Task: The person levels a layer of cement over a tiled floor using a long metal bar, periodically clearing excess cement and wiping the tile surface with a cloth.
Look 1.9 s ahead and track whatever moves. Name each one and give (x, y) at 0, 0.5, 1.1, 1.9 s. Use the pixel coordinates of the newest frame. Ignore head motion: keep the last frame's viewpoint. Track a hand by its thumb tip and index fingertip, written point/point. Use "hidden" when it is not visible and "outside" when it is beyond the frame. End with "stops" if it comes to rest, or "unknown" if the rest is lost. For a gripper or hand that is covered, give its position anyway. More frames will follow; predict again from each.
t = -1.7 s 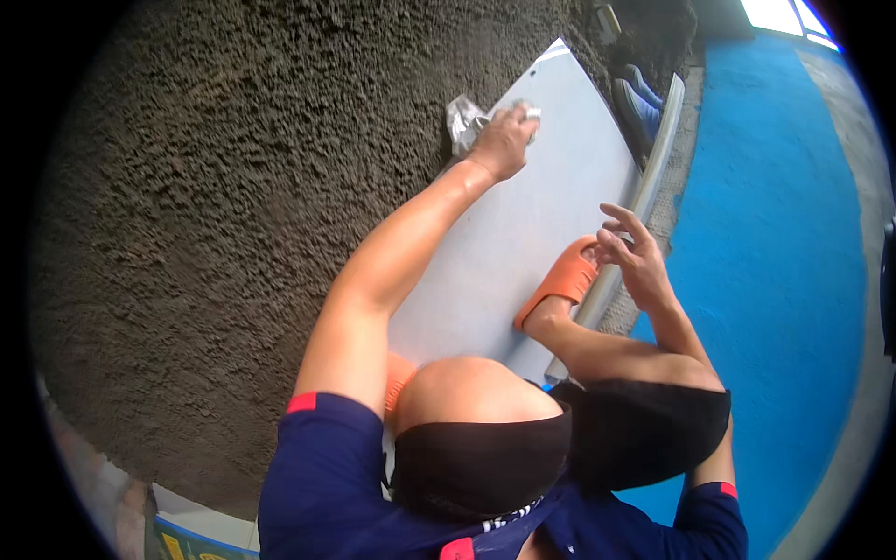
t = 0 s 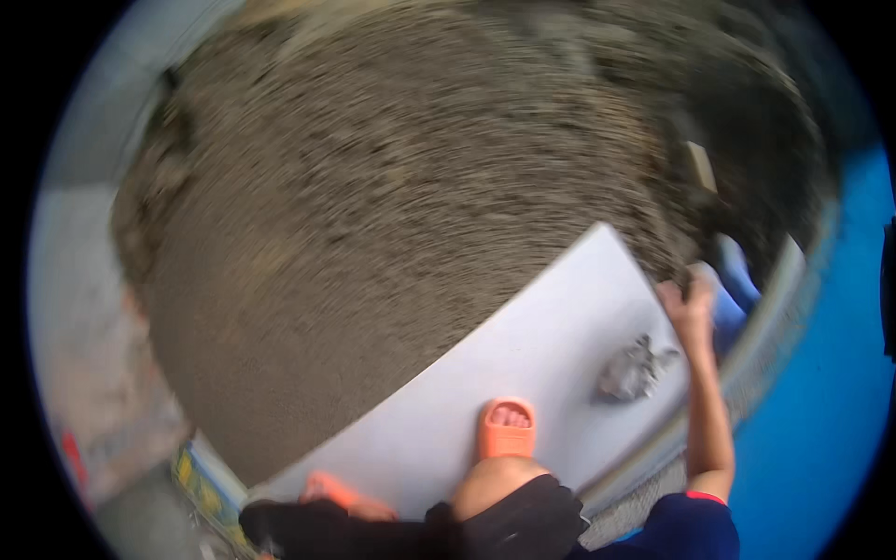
left hand: (319, 508)/(321, 508) (385, 547)/(383, 545) (322, 503)/(317, 495) (269, 508)/(266, 516)
right hand: (649, 297)/(682, 270) (600, 150)/(608, 130) (484, 87)/(482, 72) (192, 371)/(191, 375)

